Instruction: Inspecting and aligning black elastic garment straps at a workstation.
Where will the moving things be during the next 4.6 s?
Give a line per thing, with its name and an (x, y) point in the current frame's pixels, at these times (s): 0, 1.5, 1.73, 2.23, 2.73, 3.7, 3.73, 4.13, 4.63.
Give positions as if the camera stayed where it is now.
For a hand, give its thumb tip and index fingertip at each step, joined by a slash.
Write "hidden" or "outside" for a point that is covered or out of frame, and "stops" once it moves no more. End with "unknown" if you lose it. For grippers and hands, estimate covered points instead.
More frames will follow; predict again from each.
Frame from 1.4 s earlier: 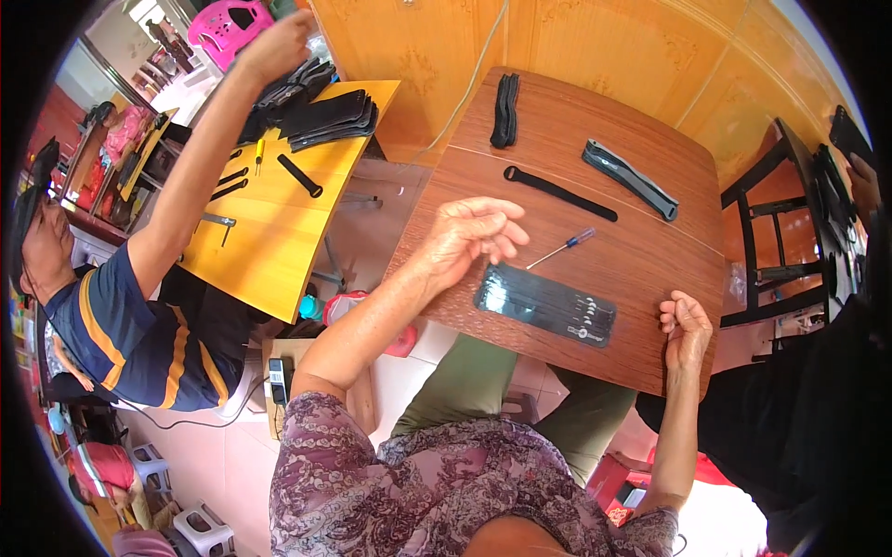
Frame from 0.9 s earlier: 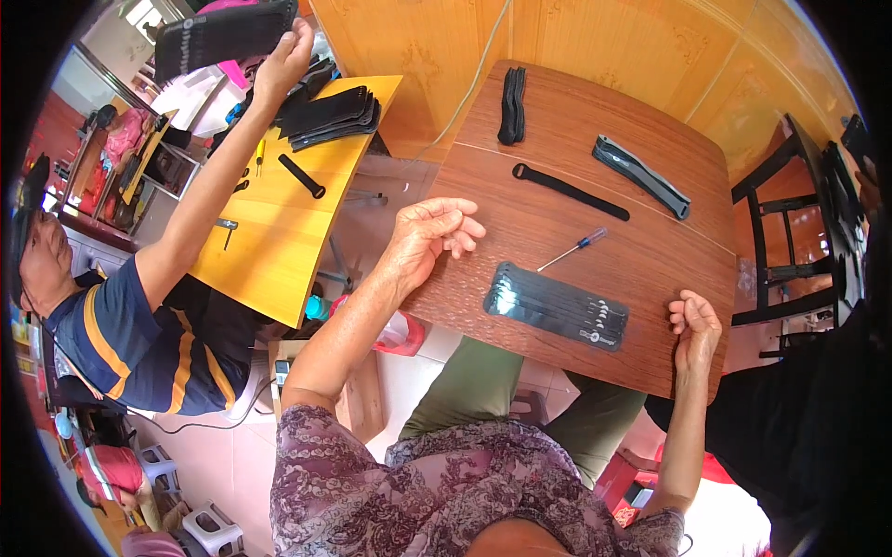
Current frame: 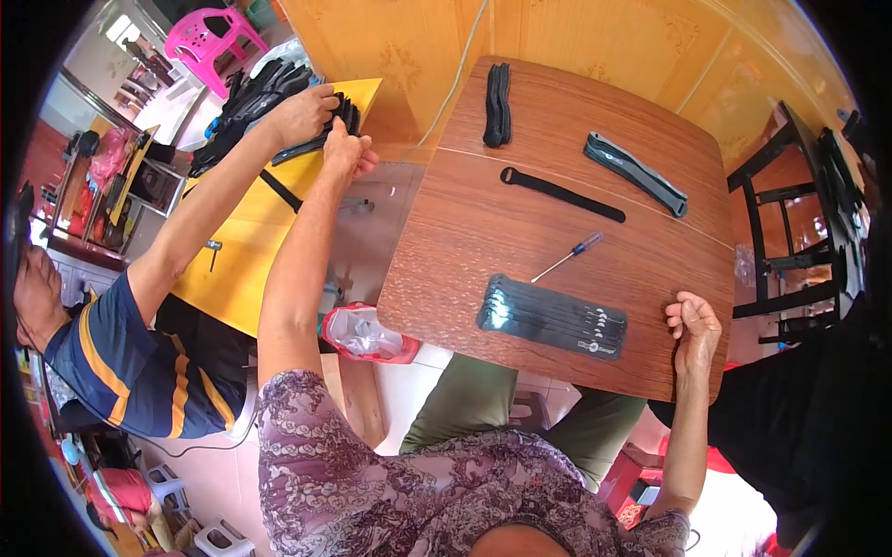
single black strap: (563, 194) (563, 194) (563, 194) (563, 194) (570, 196) (608, 203) (618, 214) (617, 326) (586, 353)
left hand: (368, 138)/(346, 120) (568, 254)/(550, 243) (569, 254)/(563, 242) (505, 197)/(504, 185) (516, 173)/(502, 162) (535, 218)/(526, 215) (537, 232)/(533, 228) (519, 322)/(534, 317) (501, 353)/(504, 328)
right hand: (687, 299)/(682, 295) (685, 298)/(677, 292) (683, 297)/(675, 291) (683, 298)/(674, 291) (678, 299)/(670, 295) (700, 269)/(666, 276) (702, 268)/(664, 274) (665, 323)/(649, 324) (638, 363)/(628, 365)

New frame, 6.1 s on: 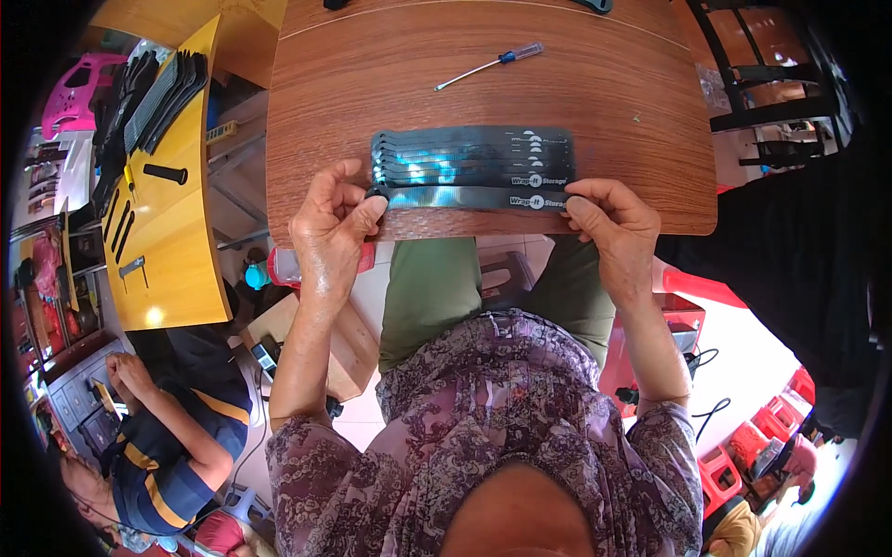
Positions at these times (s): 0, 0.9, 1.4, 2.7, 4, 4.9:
left hand: (380, 200)/(360, 165) (378, 203)/(368, 179) (375, 203)/(369, 180) (362, 205)/(358, 177) (383, 207)/(372, 207) (376, 204)/(374, 199)

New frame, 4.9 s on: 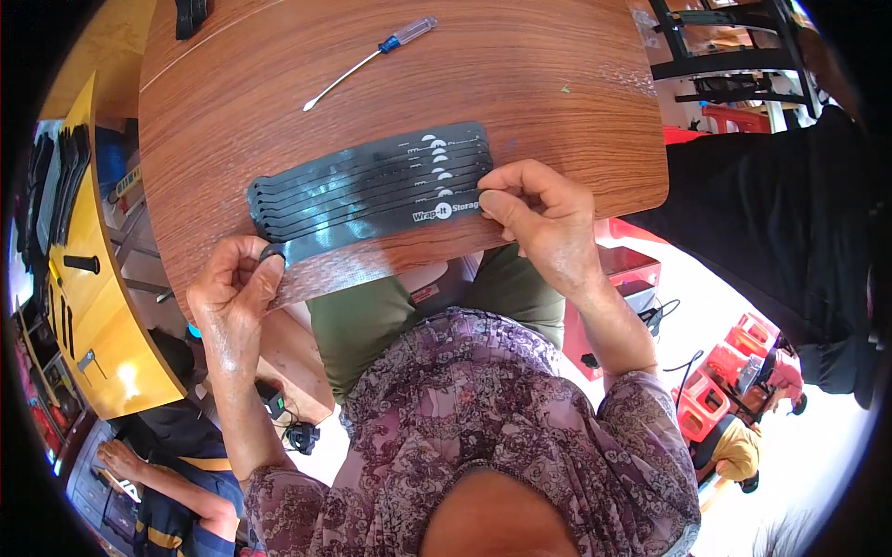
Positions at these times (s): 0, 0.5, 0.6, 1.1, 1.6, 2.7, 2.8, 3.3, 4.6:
left hand: (273, 259)/(269, 255) (280, 262)/(269, 255) (286, 261)/(273, 253) (277, 262)/(257, 241) (278, 268)/(256, 242) (288, 267)/(267, 257) (290, 267)/(268, 257) (281, 270)/(258, 259) (282, 267)/(261, 255)

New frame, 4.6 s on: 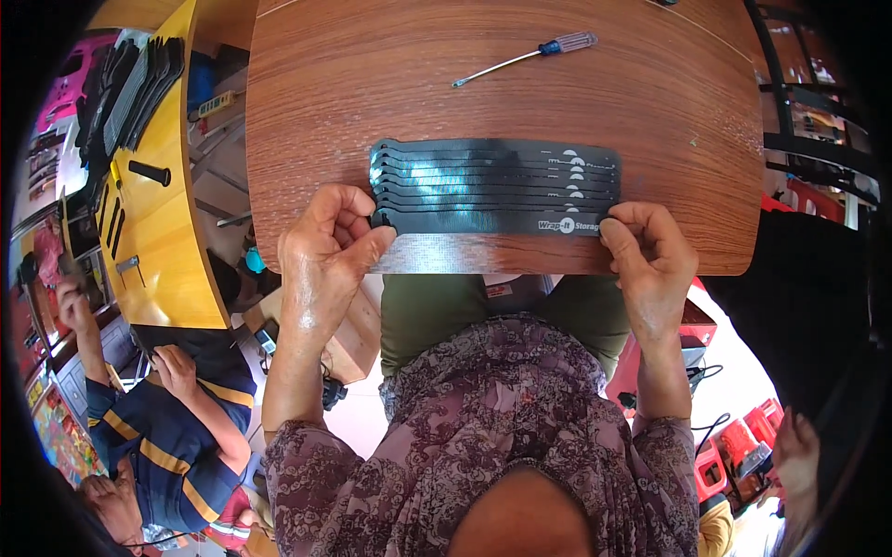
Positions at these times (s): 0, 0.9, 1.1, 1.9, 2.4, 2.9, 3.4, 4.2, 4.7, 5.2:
single black strap: (491, 221) (505, 222) (503, 223) (499, 218) (495, 214) (518, 225) stops
left hand: (386, 233)/(367, 215) (375, 230)/(353, 205) (374, 230)/(354, 207) (491, 303)/(473, 191) (448, 285)/(413, 175) (412, 277)/(357, 170) (394, 57)/(387, 22) outside outside outside
right hand: (609, 224)/(613, 216) (605, 226)/(618, 215) (605, 222)/(617, 213) (545, 291)/(599, 194) (538, 283)/(580, 190) (590, 254)/(652, 196) (665, 236)/(689, 212) (706, 34)/(711, 21) (645, 11)/(656, 4) (639, 5)/outside

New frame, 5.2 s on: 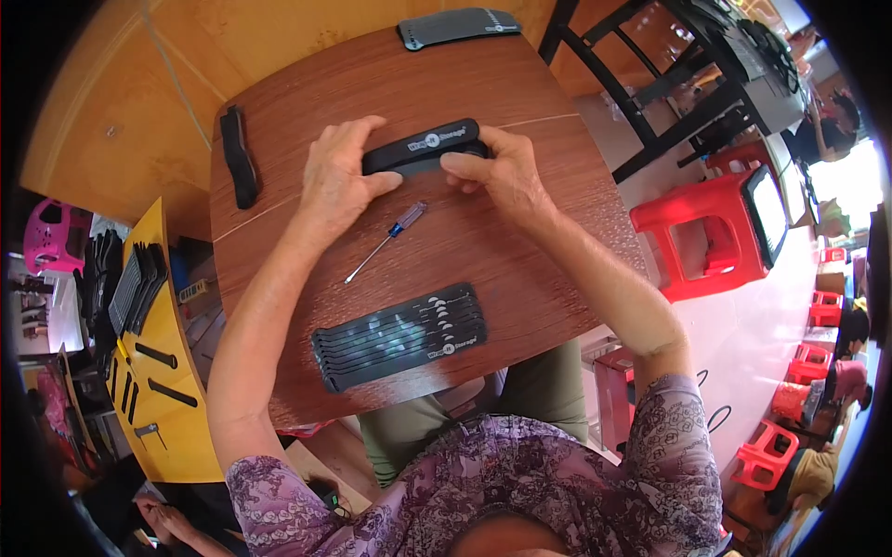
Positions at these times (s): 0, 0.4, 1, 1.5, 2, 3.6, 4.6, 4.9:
bundle of black straps with white logo: (421, 149) (402, 170) (433, 155) (412, 407) (429, 488) (414, 489) (424, 481) (435, 479)
bundle of plain black straps: (238, 157) (241, 116) (367, 120) stops
left hand: (392, 178)/(385, 132) (285, 132)/(244, 128) (410, 165)/(399, 112) (389, 343)/(414, 300) (420, 415)/(402, 374) (419, 459)/(395, 413) (427, 435)/(398, 409) (433, 421)/(409, 406)
right hand: (445, 160)/(445, 152) (466, 169)/(464, 165) (463, 162)/(461, 161) (441, 279)/(424, 237) (436, 415)/(427, 406) (454, 486)/(450, 473) (399, 409)/(408, 387) (418, 396)/(423, 388)

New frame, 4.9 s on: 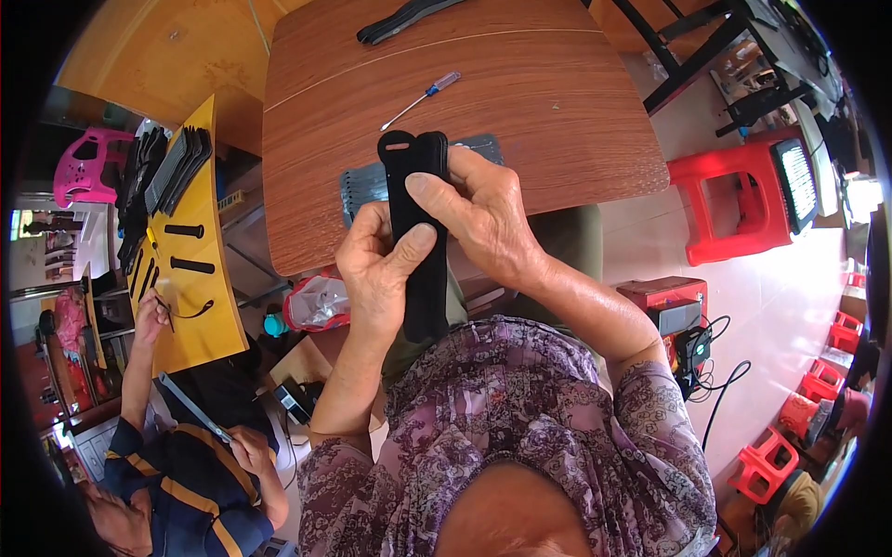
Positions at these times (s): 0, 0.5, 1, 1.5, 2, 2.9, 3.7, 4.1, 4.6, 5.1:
bundle of black straps with white logo: (420, 234) (359, 243) (356, 236) (376, 197) (409, 219) (402, 255) (399, 235) (411, 258) stops
thin stack of black straps: hidden (463, 206) (520, 12) (375, 58) stops
blue-handled screwdriver: (422, 97) (422, 97) (422, 97) (422, 97) (422, 97) (418, 118) (476, 186) (447, 237) (442, 238) (427, 231)
left hand: (433, 229)/(413, 215) (323, 231)/(360, 223) (325, 211)/(354, 194) (354, 179)/(387, 167) (405, 199)/(417, 188) (358, 204)/(405, 203) (403, 229)/(400, 193) (402, 230)/(405, 203) (400, 235)/(394, 202) (404, 237)/(397, 204)
right hand: (420, 179)/(428, 190) (476, 134)/(463, 143) outside (476, 26)/(481, 31) (437, 163)/(429, 157) (444, 106)/(430, 96) (493, 203)/(472, 193) (473, 264)/(432, 212) (473, 264)/(449, 226) (469, 263)/(445, 223)

